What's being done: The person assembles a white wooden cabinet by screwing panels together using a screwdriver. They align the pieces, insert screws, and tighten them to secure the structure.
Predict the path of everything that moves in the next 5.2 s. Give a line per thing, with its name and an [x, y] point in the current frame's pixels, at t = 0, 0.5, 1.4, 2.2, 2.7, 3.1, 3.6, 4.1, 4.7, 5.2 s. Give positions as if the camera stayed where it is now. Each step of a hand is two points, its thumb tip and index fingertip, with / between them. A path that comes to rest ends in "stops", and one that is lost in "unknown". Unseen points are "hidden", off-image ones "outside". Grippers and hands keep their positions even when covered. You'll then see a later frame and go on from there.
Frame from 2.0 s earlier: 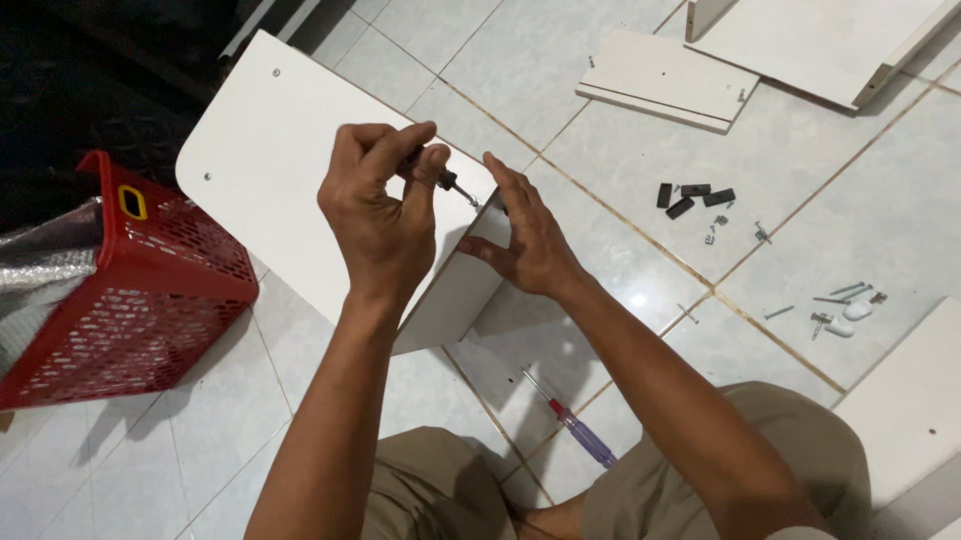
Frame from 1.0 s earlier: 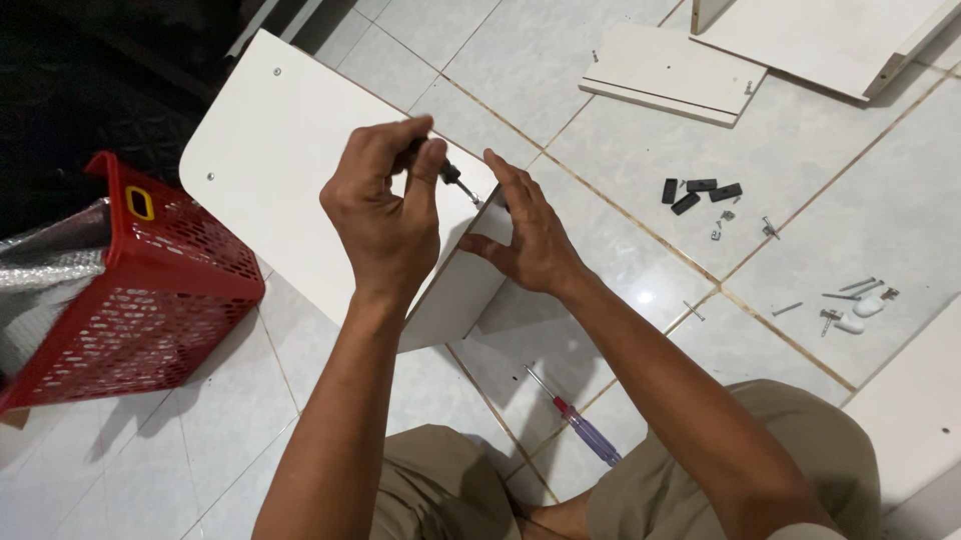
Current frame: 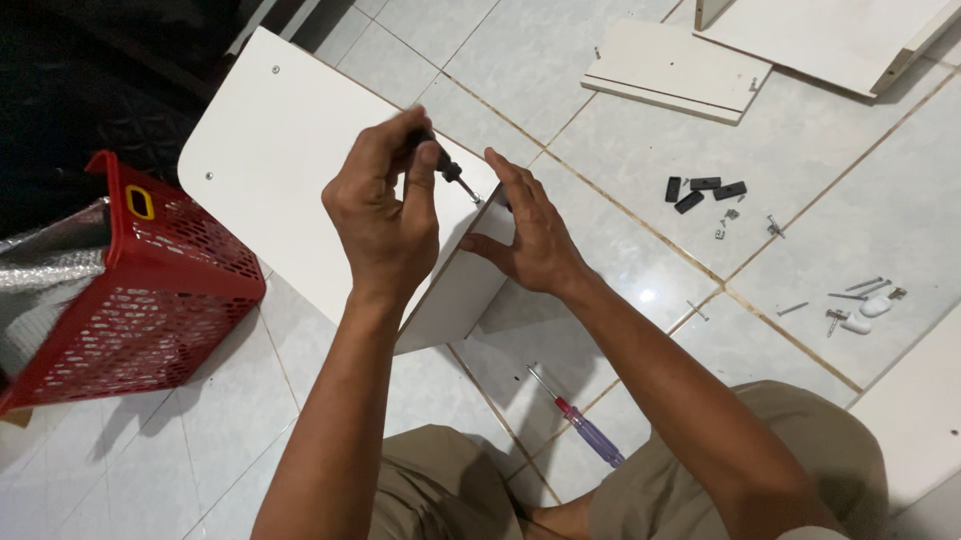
left hand: [429, 142]/[419, 116] [449, 144]/[433, 110] [453, 142]/[442, 119] [443, 148]/[428, 126] [440, 152]/[428, 118] [440, 148]/[434, 122] [459, 149]/[438, 119] [452, 139]/[440, 111] stops

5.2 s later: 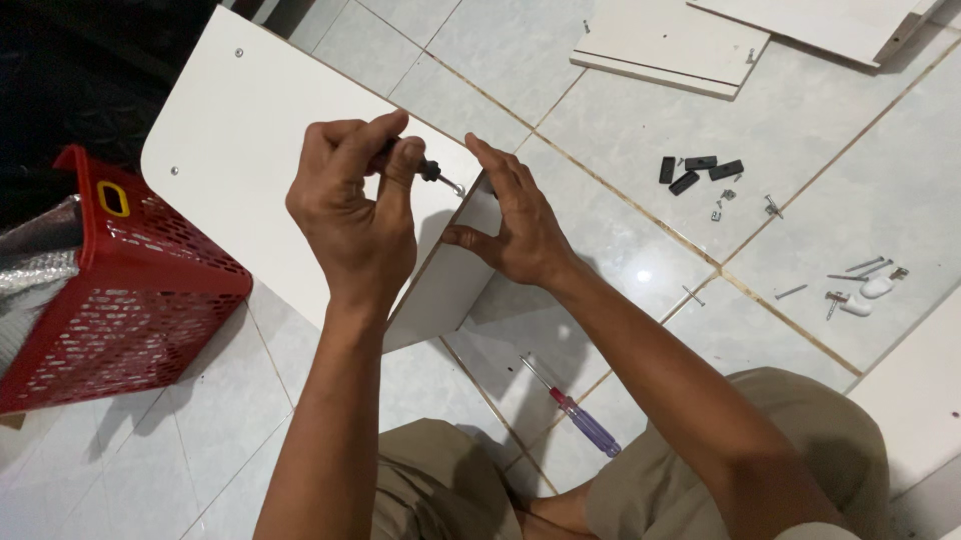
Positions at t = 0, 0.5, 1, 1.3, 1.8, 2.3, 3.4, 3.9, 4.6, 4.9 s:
black-handled screwdriver: [425, 168] [428, 162] [429, 158] [426, 165] [395, 155] [457, 117] [462, 144] [447, 142] [449, 148] [459, 142]
white wooden cabinet: [303, 185] [303, 185] [303, 185] [303, 185] [303, 185] [303, 185] [309, 227] [303, 232] [301, 237] [302, 242]
left hand: [419, 144]/[403, 115] [413, 139]/[406, 107] [421, 143]/[410, 108] [411, 138]/[401, 112] [405, 162]/[347, 95] [440, 115]/[369, 36] [365, 284]/[359, 255] [359, 285]/[356, 255] stops
right hand: [442, 241]/[472, 134] [444, 240]/[472, 134] [442, 239]/[471, 135] [441, 241]/[471, 133] [419, 192]/[380, 122] [428, 140]/[406, 87] [465, 152]/[461, 140] [468, 134]/[445, 135] [443, 154]/[462, 134] [452, 147]/[482, 135]

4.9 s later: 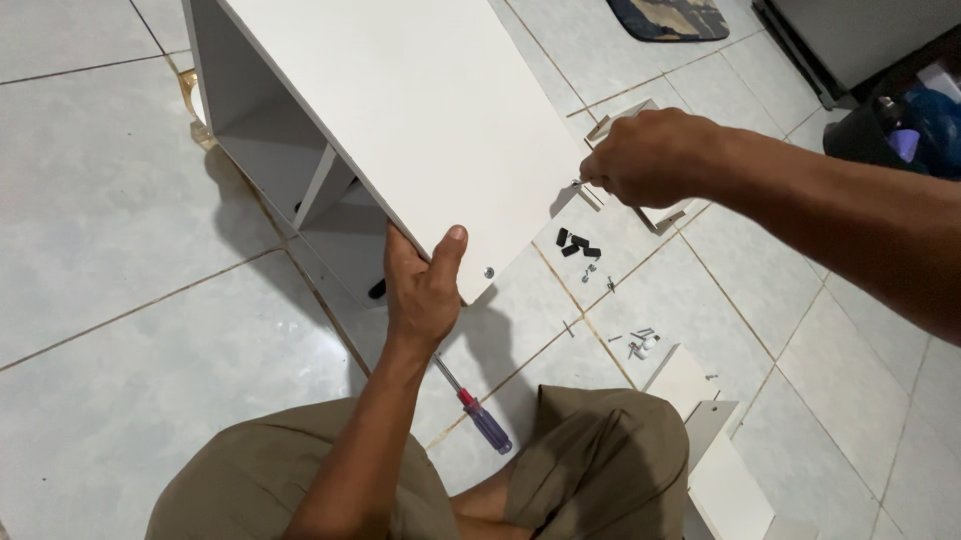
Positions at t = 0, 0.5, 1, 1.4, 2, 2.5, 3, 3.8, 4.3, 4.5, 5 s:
black-handled screwdriver: [598, 174] [590, 203] [611, 154] outside outside outside outside outside outside outside outside
white wooden cabinet: [383, 132] [393, 137] [406, 104] [401, 114] stops
left hand: [459, 228]/[433, 194] [460, 231]/[439, 199] [395, 186]/[384, 182] [390, 93]/[361, 55] [393, 99]/[365, 68] [393, 99]/[360, 64] [394, 94]/[361, 76] [389, 95]/[356, 65] [391, 94]/[354, 67] stops
right hand: [609, 177]/[607, 181] [592, 212]/[599, 206] [603, 164]/[593, 155] outside outside outside outside outside outside outside outside

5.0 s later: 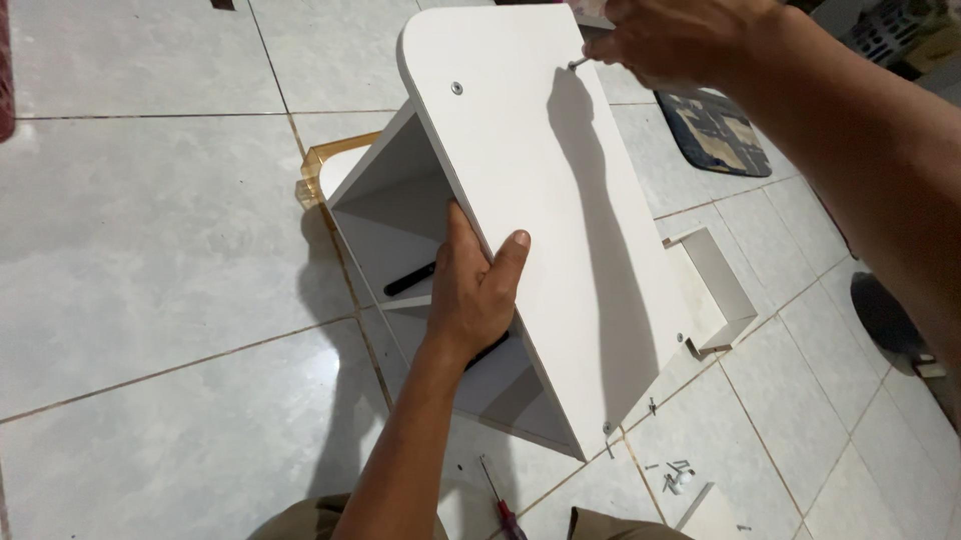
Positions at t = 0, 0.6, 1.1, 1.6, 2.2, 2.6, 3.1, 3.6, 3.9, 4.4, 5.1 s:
black-handled screwdriver: [595, 52] [684, 111] [723, 345] [718, 346] [702, 339] [695, 327] [658, 426] [651, 433] [651, 432] [656, 439] [619, 420]
white wooden cabinet: [517, 240] [507, 229] [530, 244] [541, 251] [546, 257] [544, 256] [536, 258] [530, 260] stops
left hand: [522, 231]/[488, 195] [510, 234]/[480, 191] [506, 227]/[472, 188] [513, 225]/[474, 186] [521, 226]/[483, 181] [515, 228]/[482, 186] [517, 226]/[481, 188] [512, 226]/[474, 184] [512, 227]/[478, 187] [516, 227]/[478, 185] [514, 216]/[474, 176]
right hand: [641, 51]/[608, 45] [693, 127]/[697, 135] [727, 357]/[711, 339] [720, 355]/[702, 339] [729, 347]/[697, 325] [719, 336]/[698, 320] [675, 434]/[619, 401] [672, 451]/[611, 409] [671, 438]/[609, 404] [649, 448]/[607, 413] [626, 425]/[670, 454]

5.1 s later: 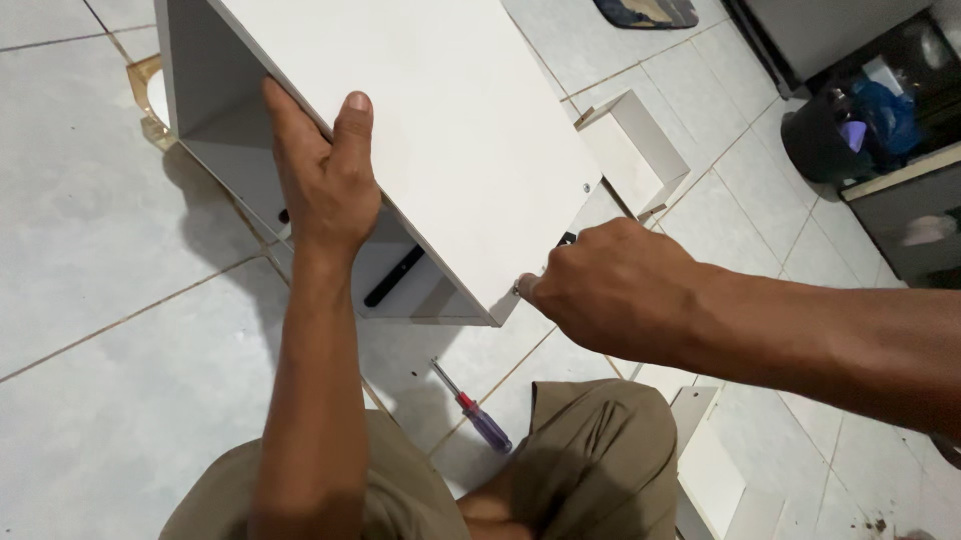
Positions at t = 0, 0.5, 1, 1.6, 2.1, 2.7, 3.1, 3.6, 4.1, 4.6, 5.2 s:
black-handled screwdriver: [535, 293] [487, 47] outside [627, 90] [589, 183] [583, 233] [590, 248] [601, 255] [610, 260] [430, 375] [488, 360]
white wooden cabinet: [396, 138] [387, 140] [389, 130] [400, 119] [412, 170] [425, 186] [434, 197] [441, 202] [437, 206] [435, 195] [474, 206]
left hand: [362, 92]/[312, 55] [225, 207]/[237, 219] [277, 199]/[280, 191] [237, 121]/[245, 117] [241, 123]/[223, 83] [258, 189]/[231, 168] [298, 268]/[281, 239] [362, 319]/[316, 267] [330, 378]/[290, 315] [296, 201]/[264, 174] [346, 205]/[328, 177]
right hand: [538, 295]/[589, 314] [415, 150]/[486, 93] [284, 43]/[284, 15] [565, 128]/[599, 98] [544, 189]/[572, 181] [537, 234]/[567, 231] [542, 255]/[566, 229] [537, 225]/[549, 207] [574, 243]/[591, 255] [365, 402]/[417, 338] [454, 349]/[457, 329]

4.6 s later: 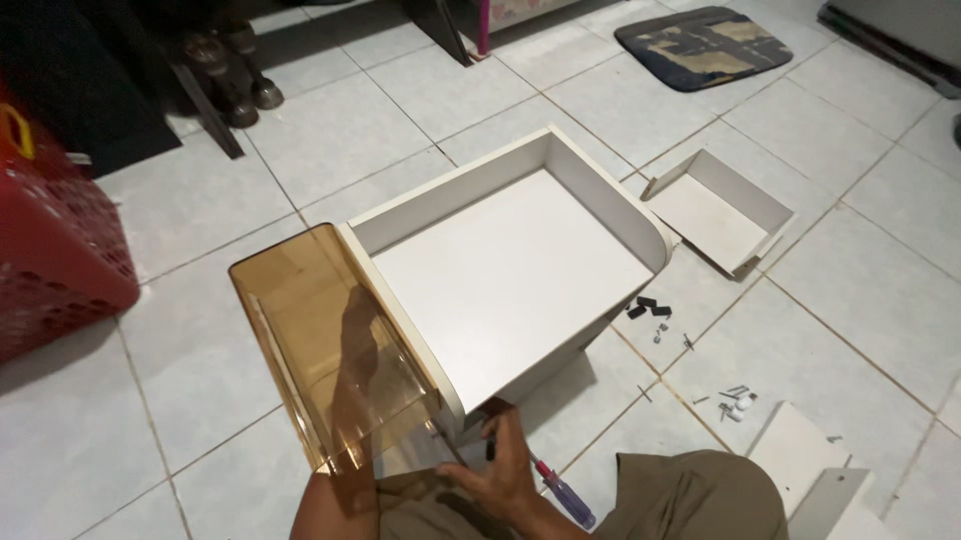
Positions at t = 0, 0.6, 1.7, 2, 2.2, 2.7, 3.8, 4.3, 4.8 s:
black-handled screwdriver: [491, 445] [544, 431] [628, 191] [588, 198] [564, 205] [544, 201] [600, 268] [621, 332] [600, 333]
white wooden cabinet: [488, 293] [507, 299] [505, 264] [484, 284] [469, 299] [466, 285] [463, 305] stops
left hand: [394, 313]/[376, 297] [414, 314]/[403, 296] [414, 356]/[431, 346] [389, 401]/[405, 396] [382, 420]/[395, 408] [393, 417]/[392, 404] [403, 412]/[378, 401] [399, 319]/[359, 308] [405, 321]/[371, 317]
right hand: [438, 468]/[479, 413] [512, 421]/[515, 403] [588, 208]/[593, 173] [557, 212]/[551, 188] [534, 219]/[526, 202] [523, 208]/[514, 197] [606, 280]/[591, 268] [619, 342]/[630, 312] [589, 341]/[597, 313]

